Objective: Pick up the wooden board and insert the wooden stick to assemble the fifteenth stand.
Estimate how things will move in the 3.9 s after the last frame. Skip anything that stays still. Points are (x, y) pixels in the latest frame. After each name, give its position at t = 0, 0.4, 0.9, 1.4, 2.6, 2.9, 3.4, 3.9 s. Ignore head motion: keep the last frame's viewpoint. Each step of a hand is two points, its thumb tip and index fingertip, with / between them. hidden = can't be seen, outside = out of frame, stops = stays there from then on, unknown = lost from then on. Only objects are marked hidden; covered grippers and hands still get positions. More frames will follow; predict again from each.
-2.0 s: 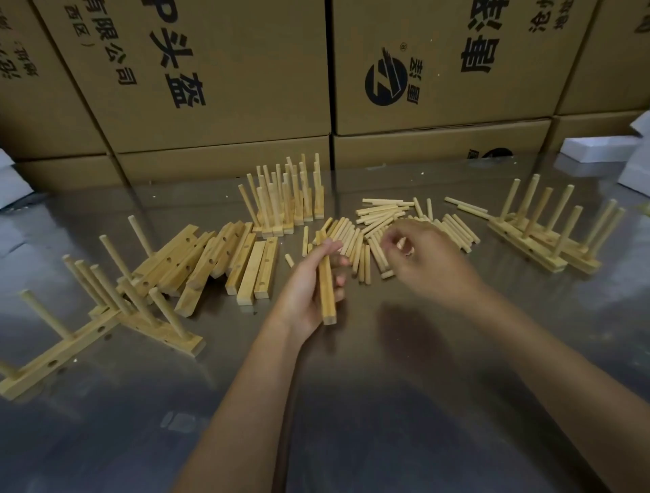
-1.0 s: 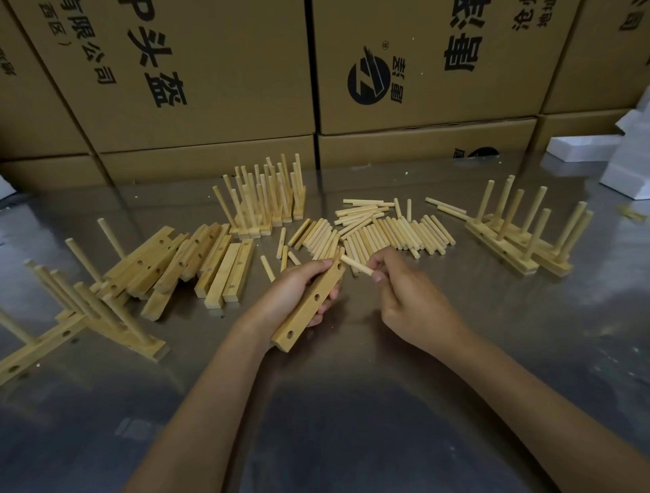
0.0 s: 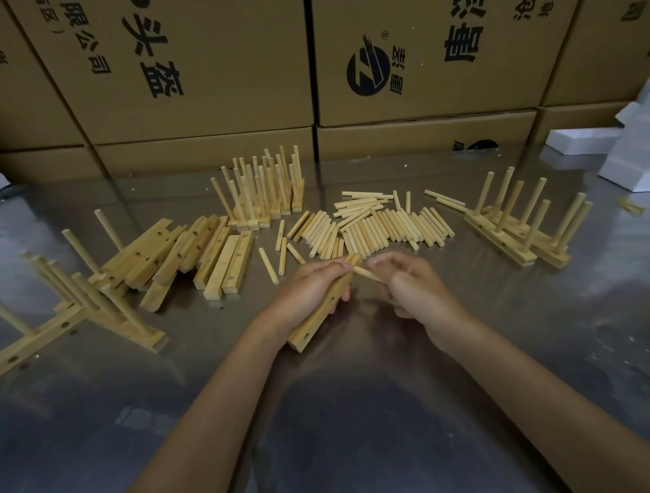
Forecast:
wooden board with three holes: (324, 305) (289, 281) (284, 275) (295, 281) (280, 273) (284, 273) (285, 275) (290, 277)
round wooden stick: (373, 276) (320, 219) (303, 211) (323, 226) (284, 209) (289, 210) (292, 213) (300, 213)
round wooden stick: hidden hidden (348, 261) (319, 271) (277, 238) (284, 236) (289, 240) (297, 241)
round wooden stick: (336, 259) (336, 259) (336, 259) (336, 259) (336, 259) (346, 261) (320, 257) (296, 297)
left hand: (347, 260)/(361, 259) (300, 240)/(319, 244) (287, 238)/(310, 239) (304, 239)/(318, 248) (288, 242)/(308, 240) (288, 245)/(309, 243) (285, 250)/(307, 249) (290, 247)/(311, 250)
right hand: (369, 257)/(362, 268) (387, 252)/(381, 251) (362, 267)/(369, 272) (341, 276)/(328, 264) (382, 251)/(384, 243) (352, 272)/(359, 268) (343, 248)/(343, 241) (305, 298)/(283, 285)

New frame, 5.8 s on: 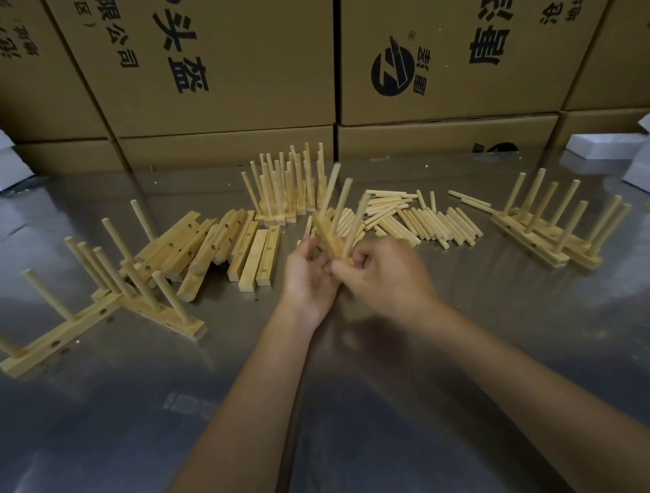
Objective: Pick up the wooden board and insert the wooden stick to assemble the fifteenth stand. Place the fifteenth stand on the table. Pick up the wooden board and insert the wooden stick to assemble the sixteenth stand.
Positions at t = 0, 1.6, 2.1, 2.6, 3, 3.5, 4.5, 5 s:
wooden board with three holes: (331, 240) (335, 194) stops
wooden board with three holes: (268, 255) (265, 264) (273, 228) (328, 282) (327, 277) (333, 287) (337, 292) (330, 280)
round wooden stick: (330, 188) (331, 162) stops
round wooden stick: (340, 205) (332, 170) stops
round wooden stick: (355, 225) (336, 179) stops
round wooden stick: hidden hidden hidden hidden (384, 256) (381, 256) (387, 262) (374, 232)
left hand: (317, 238)/(334, 244) (321, 247)/(325, 255) unknown
right hand: (336, 265)/(366, 282) (258, 254)/(275, 256) (263, 206)/(270, 235) (347, 259)/(348, 283) (394, 260)/(402, 259) (400, 268)/(383, 256) (400, 265)/(389, 267) (434, 231)/(426, 228)

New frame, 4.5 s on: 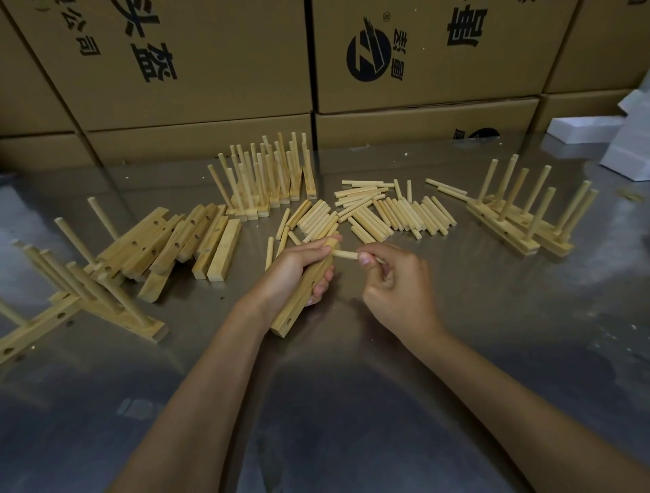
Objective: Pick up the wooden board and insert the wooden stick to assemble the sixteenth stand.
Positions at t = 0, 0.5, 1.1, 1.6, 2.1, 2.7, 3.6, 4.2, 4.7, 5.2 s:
wooden board with three holes: (306, 288) (299, 275) (290, 269) (300, 271) (303, 277) (307, 278) (300, 271) (313, 280) (316, 283) (319, 284)
round wooden stick: (353, 256) (342, 225) (322, 212) (345, 217) (345, 220) (352, 227) (338, 214) (363, 230) stops
round wooden stick: hidden (368, 243) (370, 255) (332, 258) (335, 265) (335, 268) (401, 316) (354, 268) (351, 272) (355, 274)
left hand: (329, 252)/(346, 238) (313, 234)/(325, 223) (299, 226)/(313, 230) (309, 222)/(321, 231) (310, 226)/(321, 241) (313, 226)/(321, 235) (305, 225)/(317, 237) (326, 229)/(334, 243) (326, 229)/(332, 238) (327, 229)/(332, 234)
right hand: (366, 259)/(355, 261) (400, 222)/(392, 220) (377, 260)/(382, 257) (349, 264)/(328, 253) (340, 266)/(325, 262) (338, 265)/(321, 262) (389, 333)/(396, 312) (346, 271)/(336, 267) (345, 271)/(336, 275) (349, 275)/(342, 279)

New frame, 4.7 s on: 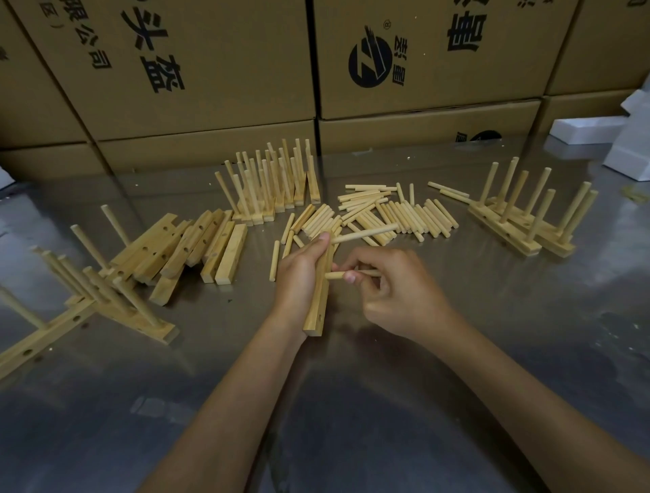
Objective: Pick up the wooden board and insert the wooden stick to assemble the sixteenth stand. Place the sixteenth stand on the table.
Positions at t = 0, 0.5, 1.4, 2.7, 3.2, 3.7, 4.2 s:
wooden board with three holes: (320, 286) (323, 287) (299, 267) (312, 276) (308, 269) (345, 225) (322, 189)
round wooden stick: (364, 234) (368, 234) (313, 203) (338, 216) (312, 199) (343, 170) (312, 157)
round wooden stick: (353, 274) (357, 276) (319, 229) (346, 253) (323, 229) (367, 193) (319, 159)
round wooden stick: hidden hidden (363, 236) (329, 300) (336, 261) (390, 220) (325, 163)
left hand: (329, 233)/(335, 241) (331, 233)/(335, 238) (296, 237)/(317, 246) (303, 236)/(310, 227) (293, 233)/(315, 235) (298, 230)/(293, 210) (289, 241)/(297, 226)
right hand: (348, 274)/(339, 277) (352, 277)/(345, 281) (370, 240)/(369, 234) (337, 299)/(329, 306) (314, 287)/(339, 273) (362, 254)/(372, 265) (318, 186)/(331, 190)

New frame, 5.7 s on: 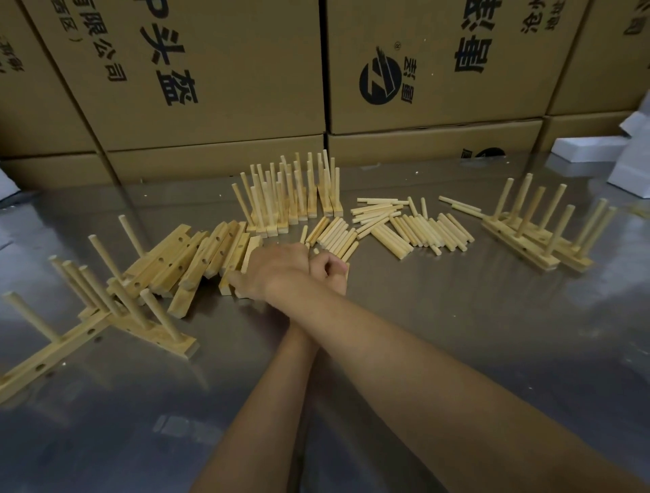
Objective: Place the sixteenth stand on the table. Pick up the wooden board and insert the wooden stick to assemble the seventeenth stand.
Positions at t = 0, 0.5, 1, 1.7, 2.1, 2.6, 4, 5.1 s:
wooden board with three holes: hidden (289, 215) (316, 257) (317, 272) (330, 292) (348, 309) (341, 296) (304, 286)
round wooden stick: hidden hidden hidden (364, 292) (392, 272) (401, 278) (386, 257) (326, 224)

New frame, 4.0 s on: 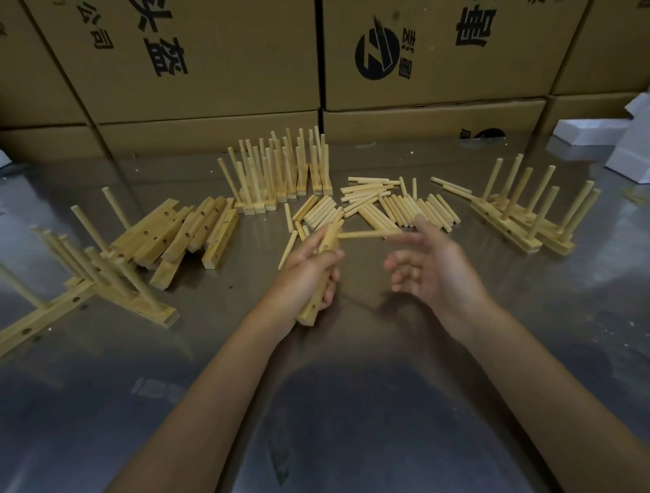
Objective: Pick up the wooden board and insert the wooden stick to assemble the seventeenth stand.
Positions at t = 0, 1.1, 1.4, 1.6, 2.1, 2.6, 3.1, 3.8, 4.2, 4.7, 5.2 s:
wooden board with three holes: (320, 272) (284, 261) (305, 263) (310, 267) (314, 274) (315, 272) (244, 261) (263, 260) (277, 260) (288, 264) (292, 262)
round wooden stick: (368, 235) (309, 201) (348, 214) (357, 221) (360, 227) (364, 231) (258, 208) (279, 202) (302, 200) (327, 218) (327, 213)
round wooden stick: hidden (358, 228) (342, 246) (330, 259) (336, 267) (346, 269) (270, 228) (288, 221) (308, 228) (329, 254) (332, 251)
round wooden stick: hidden hidden hidden hidden hidden hidden hidden (355, 234) (314, 290) (311, 299) (331, 295)
left hand: (339, 252)/(336, 219) (280, 232)/(299, 241) (307, 230)/(326, 244) (314, 233)/(327, 238) (318, 239)/(336, 250) (319, 240)/(334, 242) (233, 238)/(246, 234) (257, 237)/(274, 233) (274, 232)/(294, 235) (287, 231)/(305, 240) (282, 229)/(296, 233)
right hand: (413, 221)/(386, 241) (389, 207)/(383, 212) (335, 248)/(324, 244) (332, 261)/(323, 257) (335, 275)/(326, 255) (331, 269)/(339, 270) (310, 277)/(313, 258) (362, 224)/(368, 227) (304, 281)/(307, 280) (308, 296)/(303, 299) (308, 293)/(303, 296)

